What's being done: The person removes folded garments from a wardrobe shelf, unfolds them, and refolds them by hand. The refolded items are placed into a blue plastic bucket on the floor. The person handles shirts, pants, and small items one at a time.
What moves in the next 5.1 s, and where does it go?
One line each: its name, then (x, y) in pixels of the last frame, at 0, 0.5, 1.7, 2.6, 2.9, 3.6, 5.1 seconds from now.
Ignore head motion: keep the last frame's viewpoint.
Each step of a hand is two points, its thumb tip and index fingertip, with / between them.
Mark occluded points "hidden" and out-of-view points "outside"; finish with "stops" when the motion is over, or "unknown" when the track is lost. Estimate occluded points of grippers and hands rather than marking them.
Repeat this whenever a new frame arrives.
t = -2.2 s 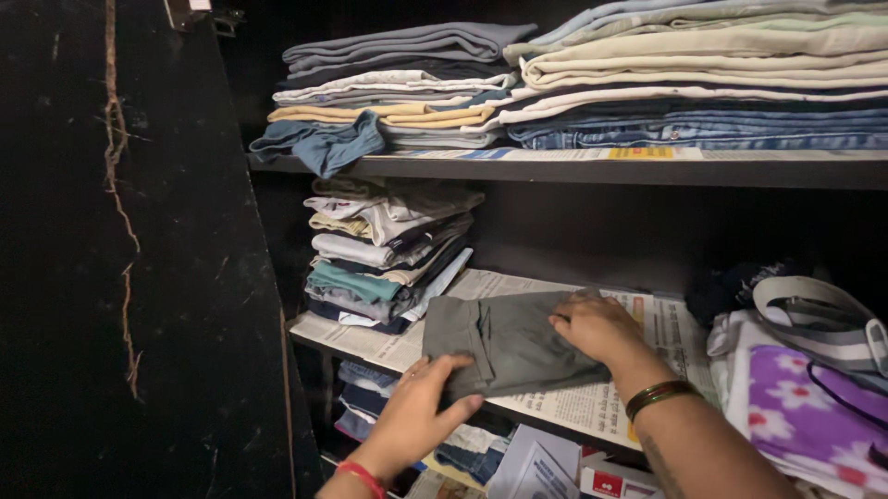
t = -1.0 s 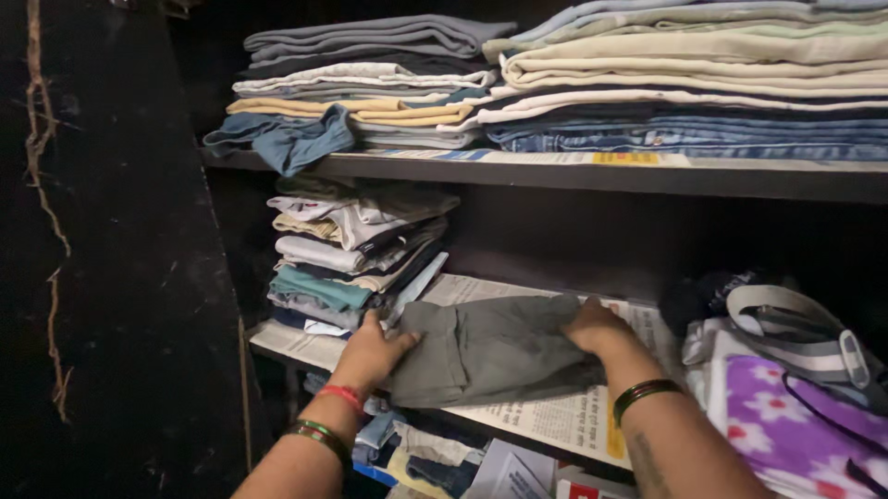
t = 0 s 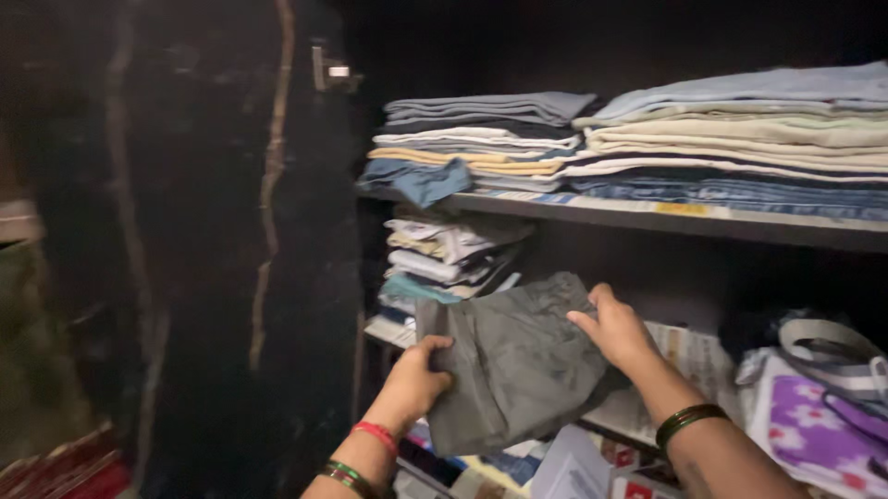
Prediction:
folded dark grey pants: (516, 363) outside outside outside outside outside outside
left hand: (448, 382)/(447, 343) outside outside outside outside outside outside
right hand: (570, 315)/(595, 299) (317, 425)/(346, 394) outside outside outside outside outside

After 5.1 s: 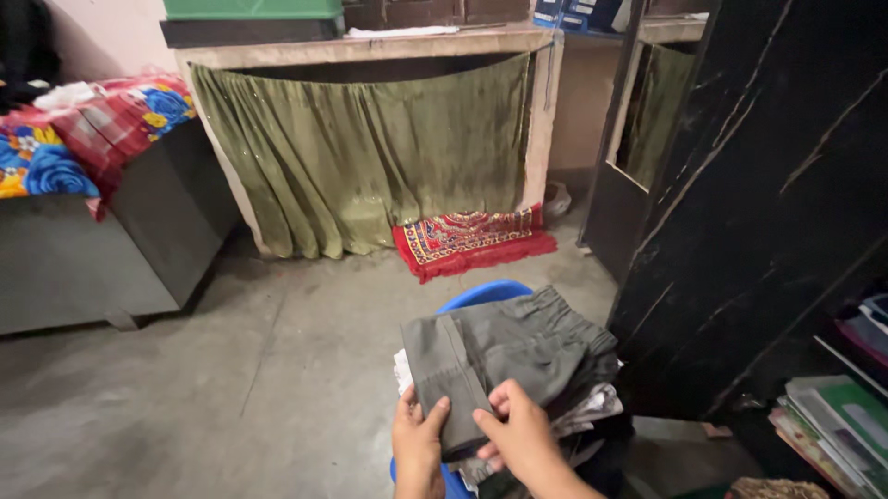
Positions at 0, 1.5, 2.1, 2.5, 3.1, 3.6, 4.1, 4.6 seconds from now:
folded dark grey pants: (502, 363) (504, 349) (502, 343) (498, 341) (505, 334) (505, 334) hidden hidden
left hand: (444, 402)/(422, 382) (560, 343)/(543, 349) (570, 358)/(573, 331) (560, 340)/(564, 328) (563, 348)/(549, 309) (677, 345)/(672, 335) outside outside
right hand: (476, 414)/(491, 404) (571, 382)/(571, 365) (571, 376)/(574, 361) (577, 352)/(581, 342) (567, 370)/(575, 354) (717, 349)/(719, 341) outside outside

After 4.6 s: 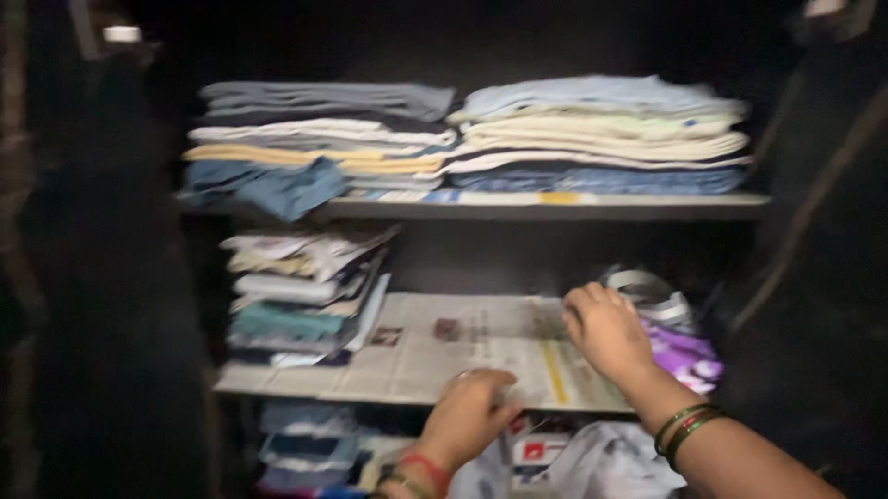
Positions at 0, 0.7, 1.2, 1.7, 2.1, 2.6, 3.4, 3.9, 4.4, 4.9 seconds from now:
grey striped belt with white buckle: (649, 298) (604, 301) (555, 337) (563, 339) (564, 321) (500, 307) (476, 320) (454, 317) outside hidden
stack of purple floral, white and beige cloths: (683, 358) (683, 358) (650, 349) (638, 353) (621, 338) (560, 335) (546, 352) (542, 359) outside hidden
left hand: (516, 406)/(510, 382) (525, 328)/(528, 336) (547, 350)/(540, 346) (594, 368)/(578, 357) (585, 332)/(550, 331) (547, 320)/(540, 325) (513, 339)/(480, 320) (481, 345)/(457, 320) outside unknown
right hand: (566, 320)/(569, 306) (563, 341)/(552, 325) (597, 331)/(641, 282) (612, 314)/(658, 289) (616, 293)/(644, 302) (554, 310)/(556, 308) (547, 317)/(540, 342) (525, 335)/(516, 332) outside unknown

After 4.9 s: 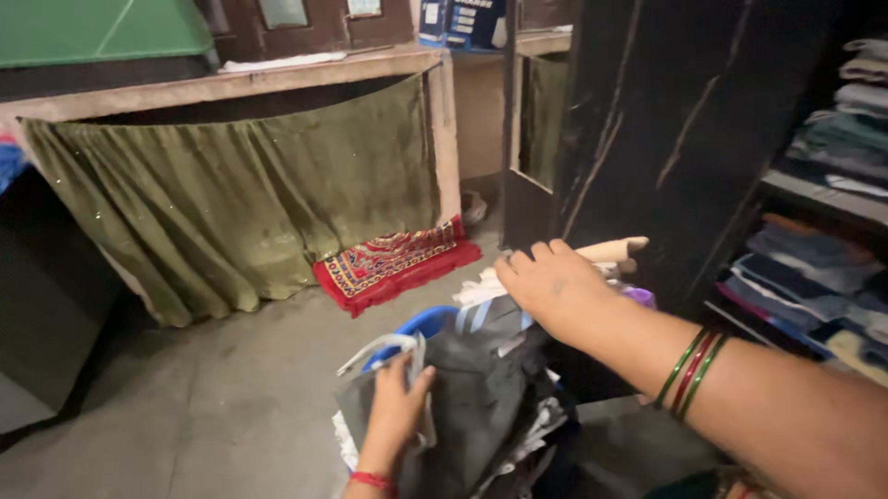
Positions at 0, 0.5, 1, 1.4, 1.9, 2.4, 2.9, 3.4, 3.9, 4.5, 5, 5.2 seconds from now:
grey striped belt with white buckle: (413, 367) (406, 381) (415, 423) stops
stack of purple floral, white and beige cloths: (562, 284) (491, 365) (513, 361) (499, 354) stops
left hand: (429, 370)/(414, 351) (414, 392)/(403, 373) (477, 321)/(470, 319) (821, 315)/(804, 309) outside outside outside outside outside outside outside outside
right hand: (531, 291)/(505, 261) (464, 397)/(446, 349) (533, 359)/(520, 315) outside outside outside outside outside outside outside outside outside

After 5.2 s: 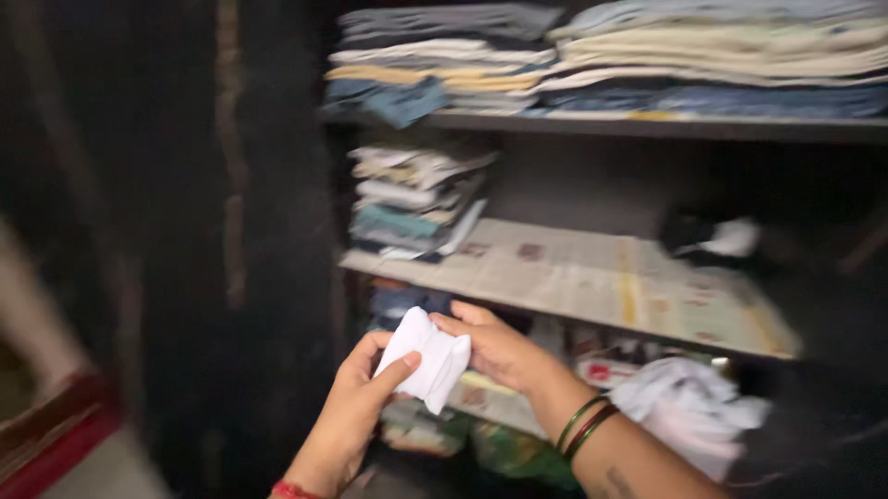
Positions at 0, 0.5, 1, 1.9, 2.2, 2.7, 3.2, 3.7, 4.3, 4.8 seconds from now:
folded white socks: (423, 359) outside outside outside stops
navy socks with white lettering: (456, 302) outside outside hidden hidden hidden hidden hidden hidden hidden
bundle of black, grey and white socks: (712, 238) (712, 238) (712, 238) (712, 238) (712, 238) (712, 238) (712, 238) (721, 230) (722, 233) (720, 219)
left hand: (416, 356)/(415, 350) outside outside outside (426, 383)/(413, 350) (614, 292)/(604, 276) (671, 294)/(652, 273) stops
right hand: (438, 317)/(425, 313) (166, 484)/(177, 460) outside (211, 498)/(208, 489) (486, 319)/(487, 307) (667, 290)/(664, 274) (702, 259)/(720, 242) (693, 255)/(709, 209) (713, 245)/(717, 210) (715, 235)/(728, 205)

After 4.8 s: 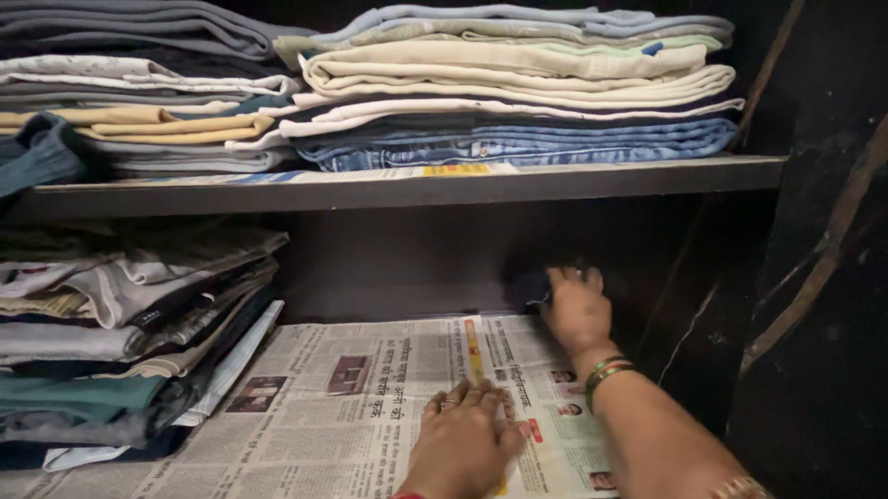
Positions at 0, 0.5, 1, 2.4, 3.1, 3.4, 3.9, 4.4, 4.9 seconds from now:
bundle of black, grey and white socks: (548, 288) (488, 308) outside hidden hidden hidden hidden hidden hidden
left hand: (518, 426)/(493, 386) (516, 410)/(503, 409) outside unknown
right hand: (547, 307)/(551, 270) (496, 290)/(508, 269) (309, 470)/(313, 410) unknown

